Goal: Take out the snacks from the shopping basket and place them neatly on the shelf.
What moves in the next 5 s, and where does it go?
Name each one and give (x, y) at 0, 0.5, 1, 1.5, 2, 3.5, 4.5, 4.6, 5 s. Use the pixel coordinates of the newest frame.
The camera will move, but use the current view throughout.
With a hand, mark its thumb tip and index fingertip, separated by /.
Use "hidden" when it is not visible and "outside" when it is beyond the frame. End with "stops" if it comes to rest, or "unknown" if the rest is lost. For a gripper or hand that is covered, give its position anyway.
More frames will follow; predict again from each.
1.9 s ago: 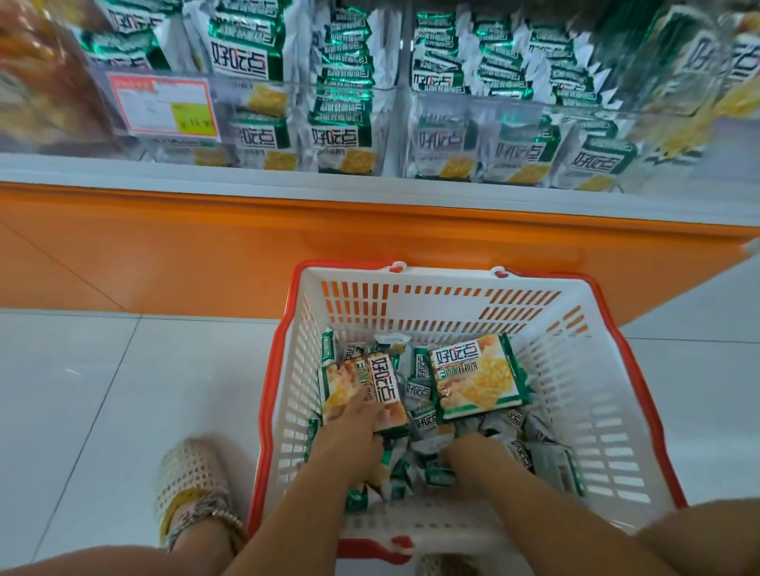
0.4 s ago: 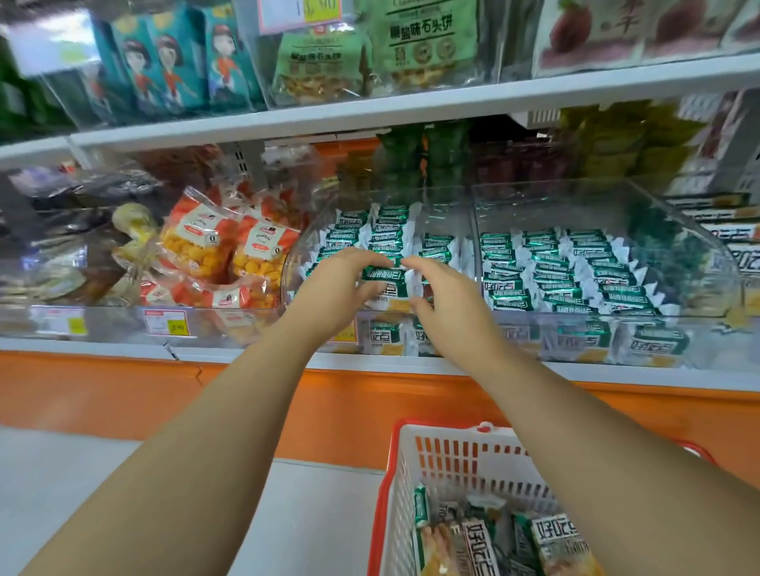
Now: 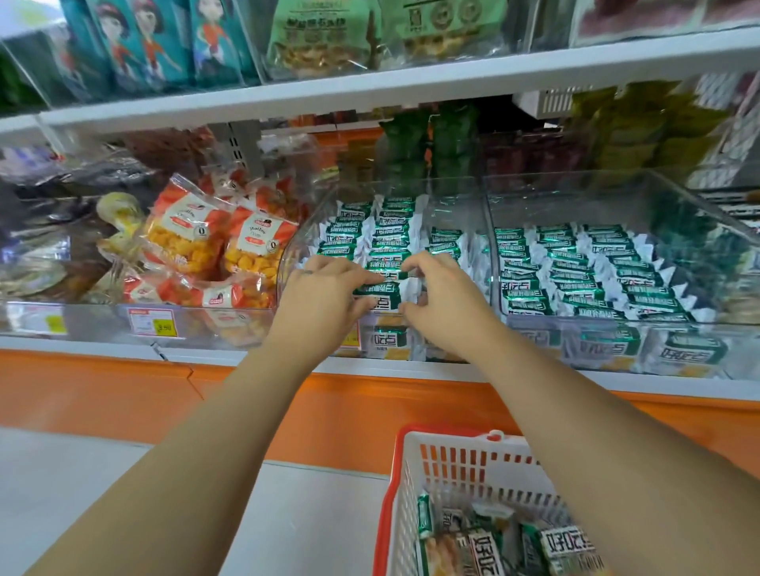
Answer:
large orange and green biscuit pack: (572, 555) (572, 555) (572, 555) (572, 555) (572, 555) (663, 557) outside outside outside
left hand: (371, 299)/(377, 275) (361, 325)/(350, 281) (372, 324)/(355, 273) (370, 320)/(344, 264) (399, 353)/(395, 318) (630, 542)/(591, 477) outside outside outside
right hand: (399, 299)/(396, 263) (393, 301)/(381, 282) (399, 309)/(366, 277) (367, 295)/(375, 261) (412, 311)/(395, 311) (683, 531)/(644, 469) outside outside outside

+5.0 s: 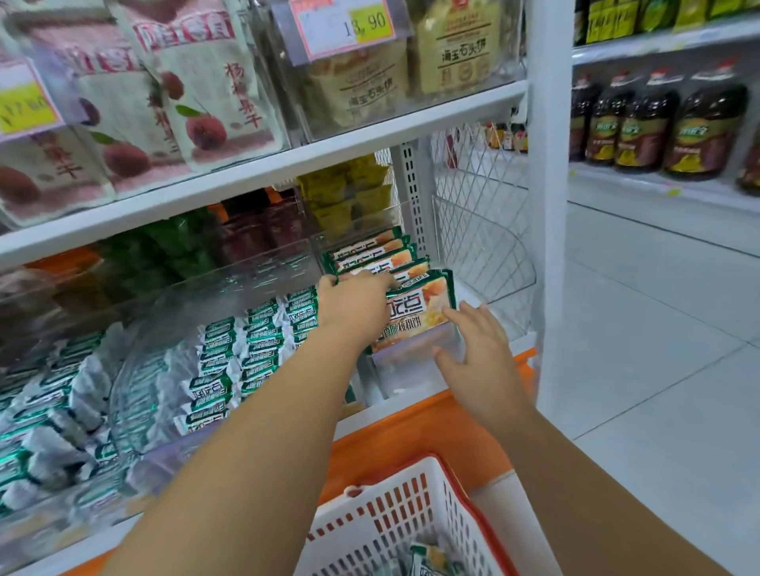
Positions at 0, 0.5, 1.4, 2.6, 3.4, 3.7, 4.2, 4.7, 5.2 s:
small green and white biscuit packet: hidden hidden (422, 572) (3, 573) (134, 328) (155, 333) stops
left hand: (380, 298)/(395, 276) (328, 338)/(339, 317) outside outside (120, 326)/(113, 308) (129, 327)/(138, 320) (63, 365)/(72, 347) outside outside
right hand: (436, 340)/(441, 294) (384, 372)/(370, 357) outside/(416, 537) outside (116, 359)/(111, 359) (119, 360)/(111, 359) (104, 407)/(95, 394) (312, 573)/(312, 571) outside/(397, 552)

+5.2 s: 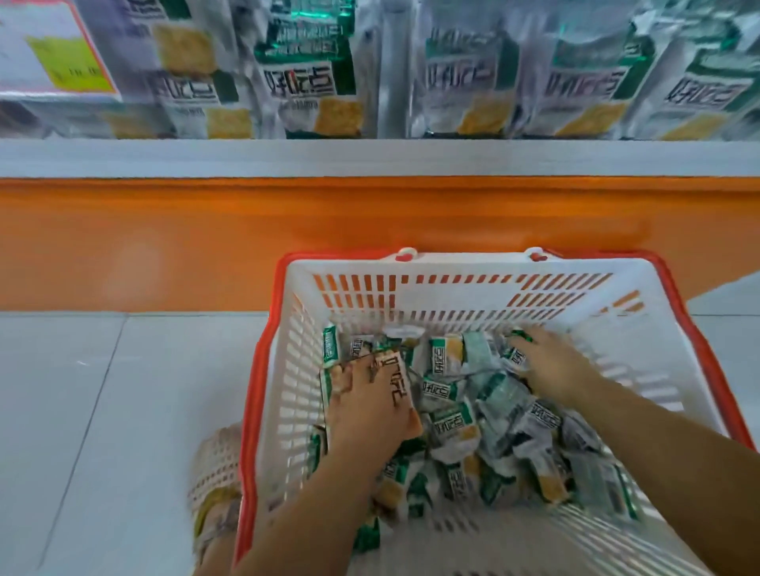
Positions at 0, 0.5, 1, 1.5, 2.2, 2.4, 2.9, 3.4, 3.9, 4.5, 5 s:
small green and white biscuit packet: (515, 354) (514, 347) (478, 148) outside outside outside outside stops
small green and white biscuit packet: hidden hidden hidden hidden hidden hidden hidden hidden (492, 393) (539, 315) hidden
left hand: (404, 392)/(390, 359) (423, 381)/(417, 358) (480, 189)/(411, 220) outside outside outside outside (385, 352)/(394, 324) (410, 393)/(401, 360) (428, 281)/(510, 216) unknown
right hand: (516, 369)/(503, 330) (504, 365)/(498, 334) (383, 243)/(419, 111) outside outside outside outside (480, 368)/(474, 357) (490, 400)/(494, 364) (551, 269)/(509, 290) unknown

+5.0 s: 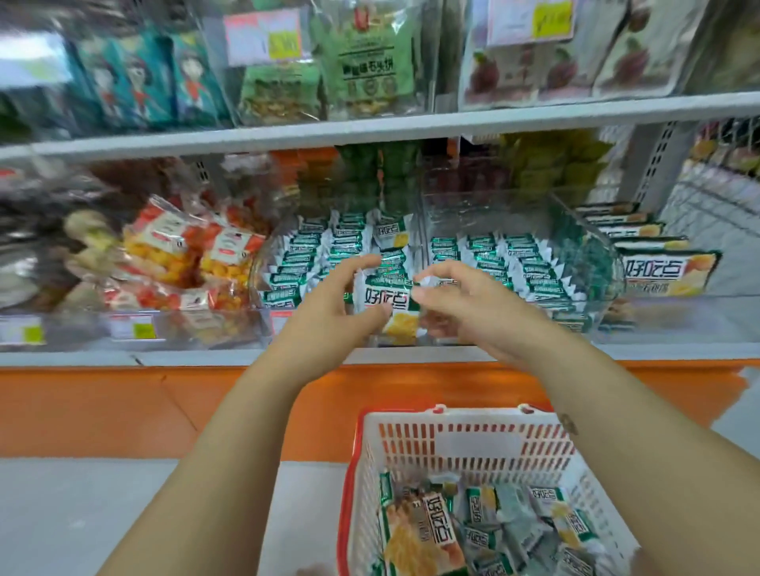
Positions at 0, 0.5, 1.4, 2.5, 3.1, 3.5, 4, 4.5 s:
small green and white biscuit packet: (389, 305) (383, 219) (395, 225) hidden (395, 246) (395, 246) hidden hidden
small green and white biscuit packet: hidden hidden hidden (568, 566) (489, 449) (464, 314) (381, 238) (396, 239)
left hand: (396, 298)/(393, 252) (379, 218)/(375, 200) (392, 220)/(392, 208) (441, 558)/(437, 517) (455, 419)/(455, 408) (473, 336)/(450, 302) (377, 248)/(364, 227) (391, 232)/(390, 222)
right hand: (405, 287)/(408, 282) (415, 248)/(413, 221) (420, 266)/(413, 248) outside (485, 426)/(494, 429) (491, 314)/(486, 320) (451, 282)/(451, 269) (448, 301)/(444, 296)

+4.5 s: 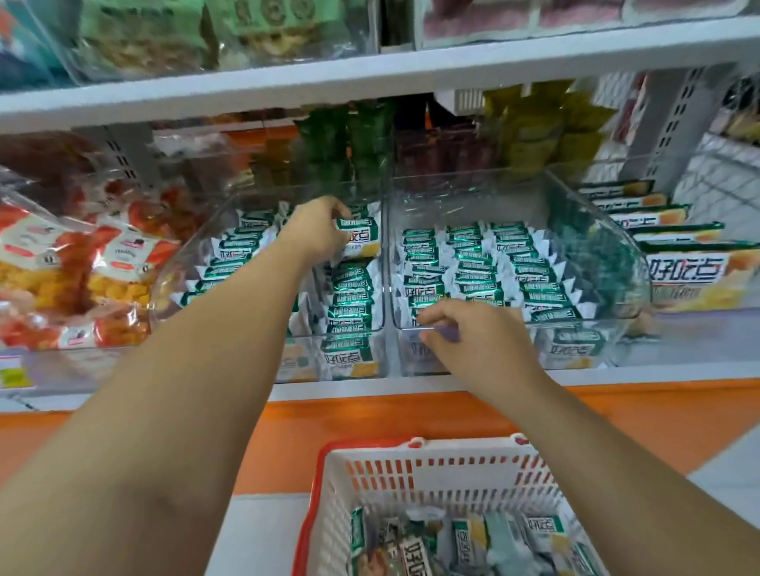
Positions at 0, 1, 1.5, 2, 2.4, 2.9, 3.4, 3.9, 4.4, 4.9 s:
small green and white biscuit packet: hidden hidden (511, 572) (496, 560) (440, 481) (400, 376) (349, 287) (357, 248) (354, 254) (350, 266)
left hand: (347, 230)/(347, 216) (356, 441)/(368, 429) (408, 565)/(411, 544) (407, 565)/(411, 544) (423, 521)/(445, 461) (406, 388)/(390, 325) (342, 283)/(343, 245) (350, 244)/(351, 229) (349, 242)/(350, 218) (406, 456)/(416, 442)
right hand: (417, 326)/(412, 318) (484, 446)/(474, 443) (520, 562)/(507, 551) (513, 558)/(501, 547) (439, 474)/(442, 480) (415, 388)/(424, 323) (411, 314)/(410, 291) (414, 339)/(414, 319) (420, 346)/(414, 317) (513, 492)/(502, 481)

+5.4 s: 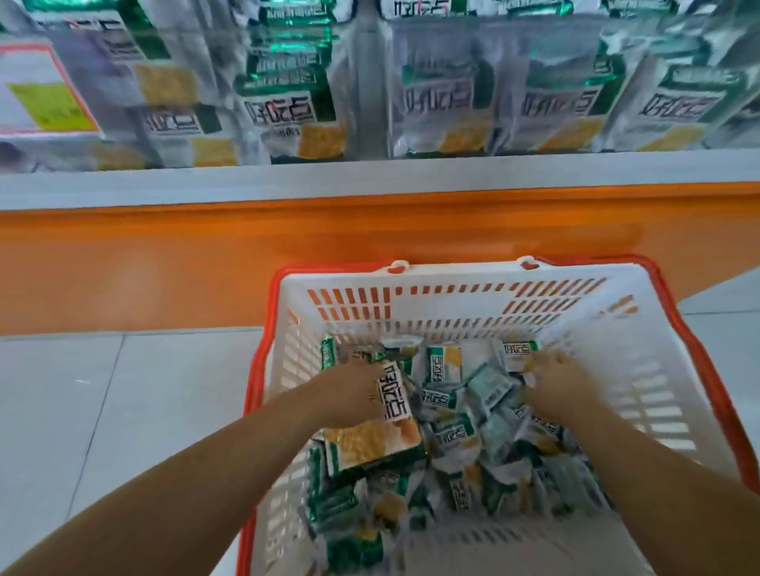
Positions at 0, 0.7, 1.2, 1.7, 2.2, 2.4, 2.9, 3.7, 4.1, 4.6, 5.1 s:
small green and white biscuit packet: hidden (501, 401) (441, 355) (344, 118) outside outside outside outside stops
small green and white biscuit packet: hidden hidden hidden hidden hidden hidden hidden (518, 440) (495, 431) (484, 403) hidden
left hand: (389, 404)/(389, 371) (386, 411)/(387, 374) (408, 352)/(406, 305) (286, 126)/(277, 53) outside outside outside (381, 364)/(390, 342) (394, 424)/(405, 381) (394, 378)/(393, 351) (499, 262)/(473, 268)
right hand: (511, 384)/(528, 353) (500, 422)/(495, 378) (453, 397)/(403, 333) (389, 161)/outside (485, 42)/outside (482, 55)/outside (477, 39)/outside (534, 389)/(525, 366) (481, 460)/(486, 397) (485, 434)/(459, 369) (402, 375)/(357, 155)

